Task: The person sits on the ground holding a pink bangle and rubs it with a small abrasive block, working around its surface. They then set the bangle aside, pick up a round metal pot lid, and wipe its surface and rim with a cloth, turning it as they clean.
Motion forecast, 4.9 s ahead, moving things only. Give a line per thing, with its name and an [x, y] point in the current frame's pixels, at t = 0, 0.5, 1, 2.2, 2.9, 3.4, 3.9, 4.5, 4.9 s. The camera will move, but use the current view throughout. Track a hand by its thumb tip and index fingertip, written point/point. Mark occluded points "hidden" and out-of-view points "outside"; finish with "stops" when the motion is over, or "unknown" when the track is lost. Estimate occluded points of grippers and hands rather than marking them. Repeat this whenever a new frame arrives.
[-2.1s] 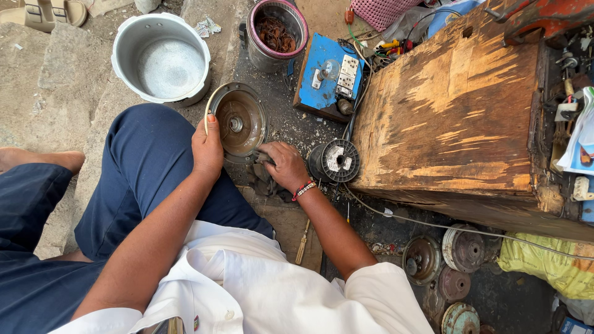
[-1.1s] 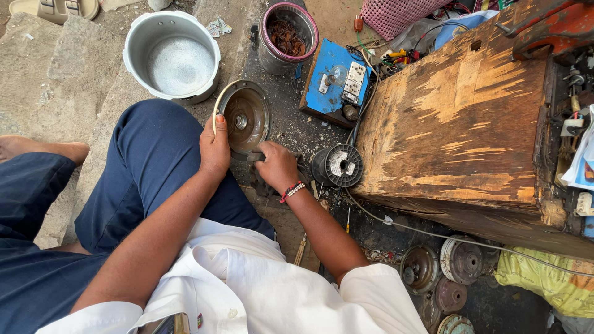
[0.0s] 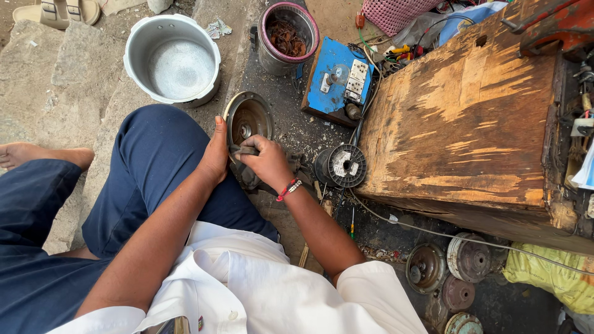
round metal lid with cream outside: [248, 125] [254, 127] [258, 134] [258, 145] [256, 126] [282, 129] [275, 125] [248, 125] [251, 123]
dark gray cloth rag: [252, 173] [260, 165] [264, 166] [289, 167] [291, 178] [291, 178] [291, 178] [287, 162] [250, 145]
left hand: [217, 116]/[237, 119] [236, 125]/[249, 116] [245, 128]/[254, 120] [249, 134]/[254, 126] [212, 114]/[237, 117] [272, 163]/[266, 126] [274, 171]/[283, 135] [234, 122]/[231, 113] [244, 131]/[237, 118]
right hand: [236, 156]/[243, 149] [247, 127]/[251, 125] [252, 132]/[256, 128] [283, 121]/[288, 112] [304, 125]/[300, 122] [314, 126]/[311, 122] [308, 120]/[305, 115] [313, 122]/[313, 116] [252, 124]/[268, 115]

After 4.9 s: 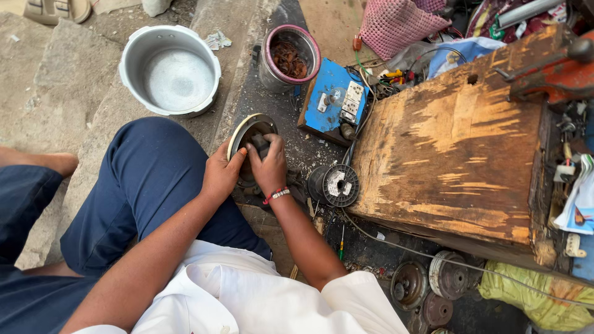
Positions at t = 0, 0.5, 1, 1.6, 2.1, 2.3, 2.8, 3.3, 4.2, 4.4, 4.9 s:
dark gray cloth rag: [255, 172] [259, 177] [267, 182] [257, 186] [255, 185] [238, 196] [245, 195] [243, 178] [297, 181] [298, 183] [282, 180]
left hand: [243, 149]/[236, 136] [242, 154]/[238, 142] [244, 160]/[241, 141] [242, 153]/[237, 136] [247, 151]/[248, 140] [251, 150]/[249, 149] [249, 139]/[242, 124] [243, 145]/[244, 137] [239, 147]/[241, 138] stops
right hand: [252, 143]/[268, 135] [264, 144]/[268, 135] [268, 150]/[261, 140] [253, 171]/[247, 162] [262, 148]/[263, 136] [250, 157]/[249, 150] [273, 162]/[265, 150] [257, 152]/[252, 140] [246, 176]/[246, 157] [255, 187]/[249, 167] [265, 183]/[257, 168]

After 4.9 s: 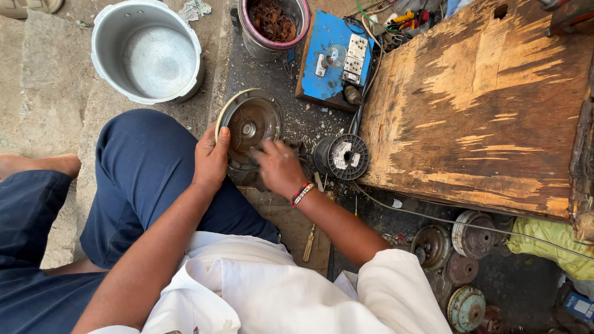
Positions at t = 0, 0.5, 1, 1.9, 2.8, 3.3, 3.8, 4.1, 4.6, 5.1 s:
round metal lid with cream outside: [249, 128] [252, 127] [249, 132] [249, 140] [253, 140] [253, 129] [221, 102] [247, 112] [269, 107] [256, 135]
dark gray cloth rag: [275, 165] [252, 152] [266, 167] [274, 165] [280, 175] [260, 173] [283, 165] [276, 177] stops
left hand: [225, 130]/[229, 120] [230, 132]/[233, 122] [225, 130]/[230, 122] [233, 132]/[235, 128] [235, 135]/[233, 124] [231, 133]/[231, 121] [174, 109]/[189, 95] [199, 114]/[216, 104] [95, 124]/[90, 105] [212, 135]/[239, 137]
right hand: [264, 166]/[252, 151] [253, 129]/[260, 118] [249, 165]/[244, 155] [254, 122]/[256, 109] [278, 135]/[271, 121] [242, 158]/[236, 150] [293, 149]/[292, 139] [295, 133]/[289, 116] [294, 120]/[289, 104] [288, 152]/[276, 142]

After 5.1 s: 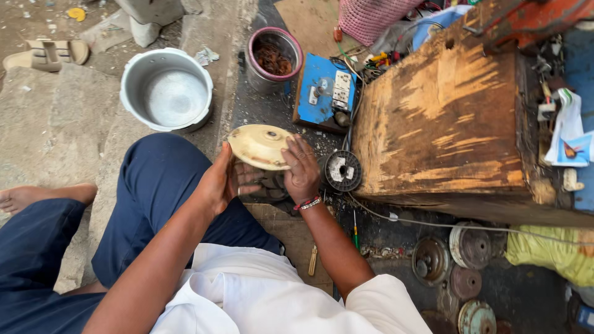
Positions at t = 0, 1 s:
round metal lid with cream outside: [264, 147] [251, 153]
dark gray cloth rag: [275, 188] [292, 174]
right hand: [291, 161]/[281, 151] [296, 148]/[294, 142]

